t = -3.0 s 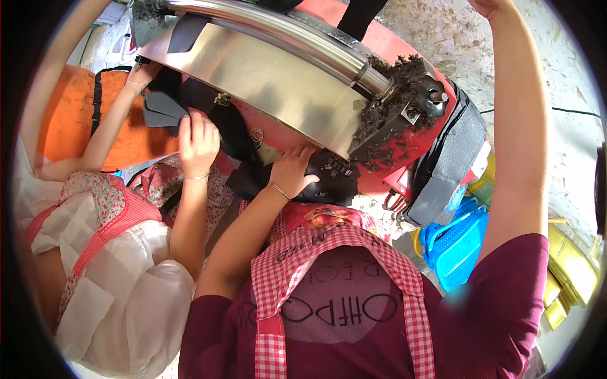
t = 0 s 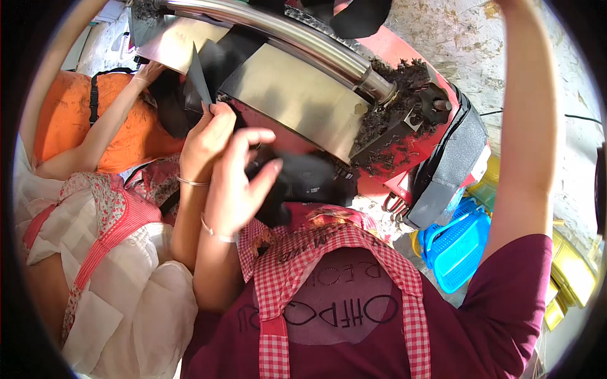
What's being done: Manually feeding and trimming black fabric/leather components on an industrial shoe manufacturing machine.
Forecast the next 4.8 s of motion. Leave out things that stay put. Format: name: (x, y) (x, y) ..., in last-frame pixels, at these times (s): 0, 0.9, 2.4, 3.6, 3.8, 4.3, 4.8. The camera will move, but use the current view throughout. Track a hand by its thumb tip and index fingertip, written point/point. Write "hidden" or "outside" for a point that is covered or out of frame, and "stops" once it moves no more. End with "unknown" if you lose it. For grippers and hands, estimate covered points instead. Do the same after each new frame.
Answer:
bundle of black fabric pieces: (360, 15) (331, 17) (356, 27) (339, 21) (328, 15) (333, 20) (332, 24)
black fabric piece: (270, 189) (299, 76) hidden hidden hidden hidden hidden
black fabric piece: hidden hidden hidden (285, 163) (270, 128) (274, 97) hidden
left hand: (272, 169)/(269, 142) (300, 184)/(306, 170) (274, 152)/(266, 140) (259, 161)/(270, 134) (265, 108)/(254, 89) (318, 173)/(308, 151) (277, 170)/(274, 145)

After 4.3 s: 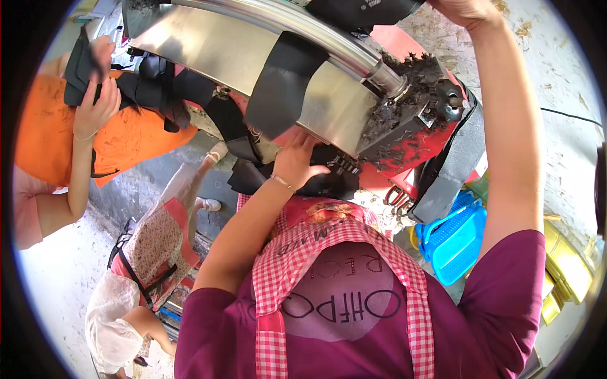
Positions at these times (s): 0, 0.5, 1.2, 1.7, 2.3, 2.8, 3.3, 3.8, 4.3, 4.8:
bundle of black fabric pieces: (360, 11) (360, 15) (359, 19) (362, 19) (365, 19) (360, 11) (346, 2) (357, 7) (406, 1) (542, 359)
black fabric piece: hidden (292, 151) (282, 84) hidden hidden hidden hidden hidden hidden hidden
black fabric piece: hidden hidden hidden (319, 178) (279, 78) hidden hidden hidden hidden hidden
black fabric piece: hidden hidden hidden hidden hidden hidden (273, 118) (276, 71) hidden hidden
left hand: (324, 164)/(316, 141) (289, 159)/(287, 133) (306, 155)/(295, 128) (291, 194)/(300, 177) (294, 118)/(267, 101) (307, 191)/(305, 184) (273, 123)/(254, 87) (271, 110)/(242, 75) (312, 71)/outside (371, 189)/(419, 69)

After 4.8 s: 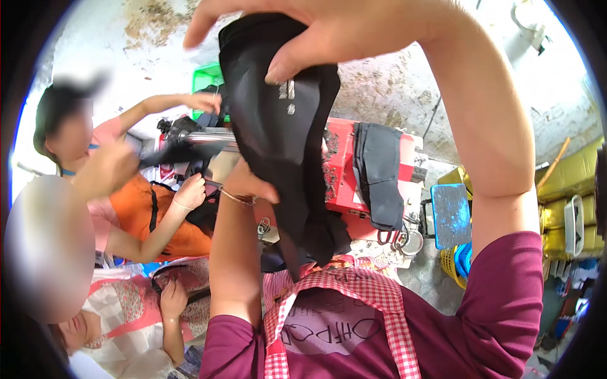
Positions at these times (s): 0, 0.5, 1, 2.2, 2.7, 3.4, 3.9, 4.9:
bundle of black fabric pieces: (283, 133) (395, 99) (376, 174) stops
black fabric piece: hidden hidden hidden hidden (277, 200) (290, 164) hidden hidden
left hand: (281, 195)/(290, 131) (357, 84)/(377, 68) (341, 200)/(348, 191) (302, 238)/(300, 229) (270, 181)/(257, 173) (302, 247)/(297, 241) (272, 179)/(263, 174) (272, 229)/(270, 223)
right hand: (315, 76)/(219, 34) (436, 136)/(425, 118) (402, 226)/(405, 201) (313, 106)/(310, 100) (283, 139)/(288, 142) unknown

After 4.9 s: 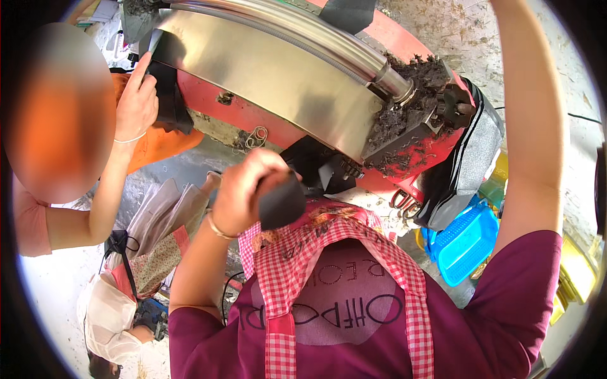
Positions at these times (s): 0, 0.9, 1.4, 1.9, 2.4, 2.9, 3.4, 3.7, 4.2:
bundle of black fabric pieces: hidden (351, 22) (357, 16) (358, 17) (355, 13) outside (332, 10) (327, 7) (358, 6)
black fabric piece: (281, 202) (219, 126) (245, 117) (256, 128) (237, 159) (255, 103) (267, 74) (255, 65) (271, 37)
left hand: (282, 176)/(279, 165) (273, 123)/(272, 115) (270, 116)/(219, 92) (253, 130)/(235, 115) (220, 152)/(230, 139) (250, 82)/(240, 67) (256, 63)/(244, 47) (256, 61)/(240, 37) (306, 179)/(299, 155)

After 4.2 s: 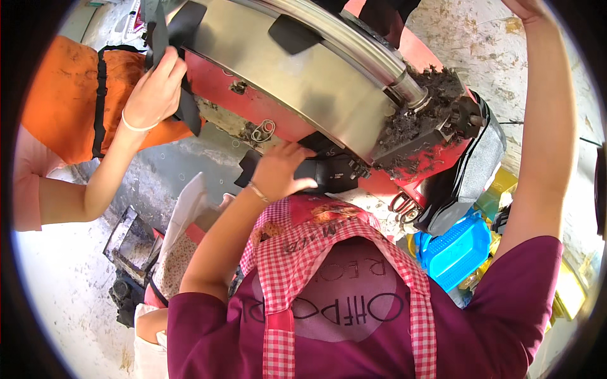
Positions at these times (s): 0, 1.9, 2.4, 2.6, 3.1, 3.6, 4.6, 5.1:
bundle of black fabric pieces: (384, 15) (370, 23) (380, 17) (379, 30) (377, 27) (372, 20) (390, 28) (388, 26)
black fabric piece: hidden hidden (301, 121) (314, 84) (327, 80) hidden hidden hidden
black fabric piece: hidden hidden hidden hidden hidden hidden (309, 124) (318, 103)
left hand: (312, 178)/(306, 154) (316, 183)/(317, 168) (298, 103)/(291, 80) (307, 84)/(283, 58) (317, 184)/(326, 169) (298, 101)/(287, 69) (298, 113)/(289, 88) (320, 188)/(317, 175)

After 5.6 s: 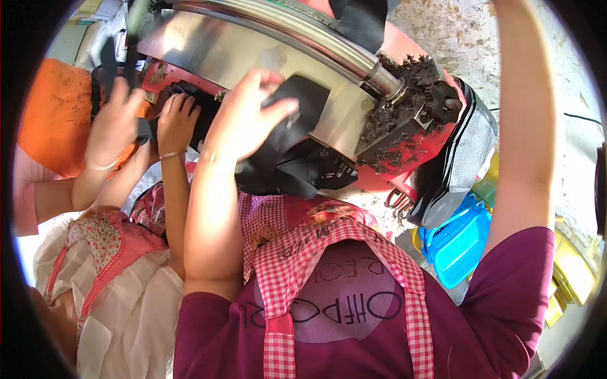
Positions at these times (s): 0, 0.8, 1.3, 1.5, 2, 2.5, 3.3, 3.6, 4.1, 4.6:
bundle of black fabric pieces: (360, 21) (353, 21) (363, 15) (349, 17) (355, 15) (360, 9) (375, 6) (345, 22) (352, 13) hidden
black fabric piece: (289, 121) (332, 89) hidden hidden hidden hidden hidden hidden hidden hidden
black fabric piece: hidden hidden (295, 109) (298, 81) (311, 71) hidden hidden hidden hidden hidden
black fabric piece: hidden hidden hidden hidden hidden (310, 179) (297, 163) (299, 94) (295, 91) hidden
left hand: (297, 106)/(281, 83) (309, 176)/(315, 161) (288, 105)/(275, 76) (291, 86)/(271, 52) (313, 172)/(308, 151) (294, 195)/(307, 168) (281, 163)/(284, 130) (291, 81)/(274, 49) (321, 161)/(315, 148) (287, 144)/(277, 133)
right hand: outside outside outside (344, 29)/(350, 28) unknown

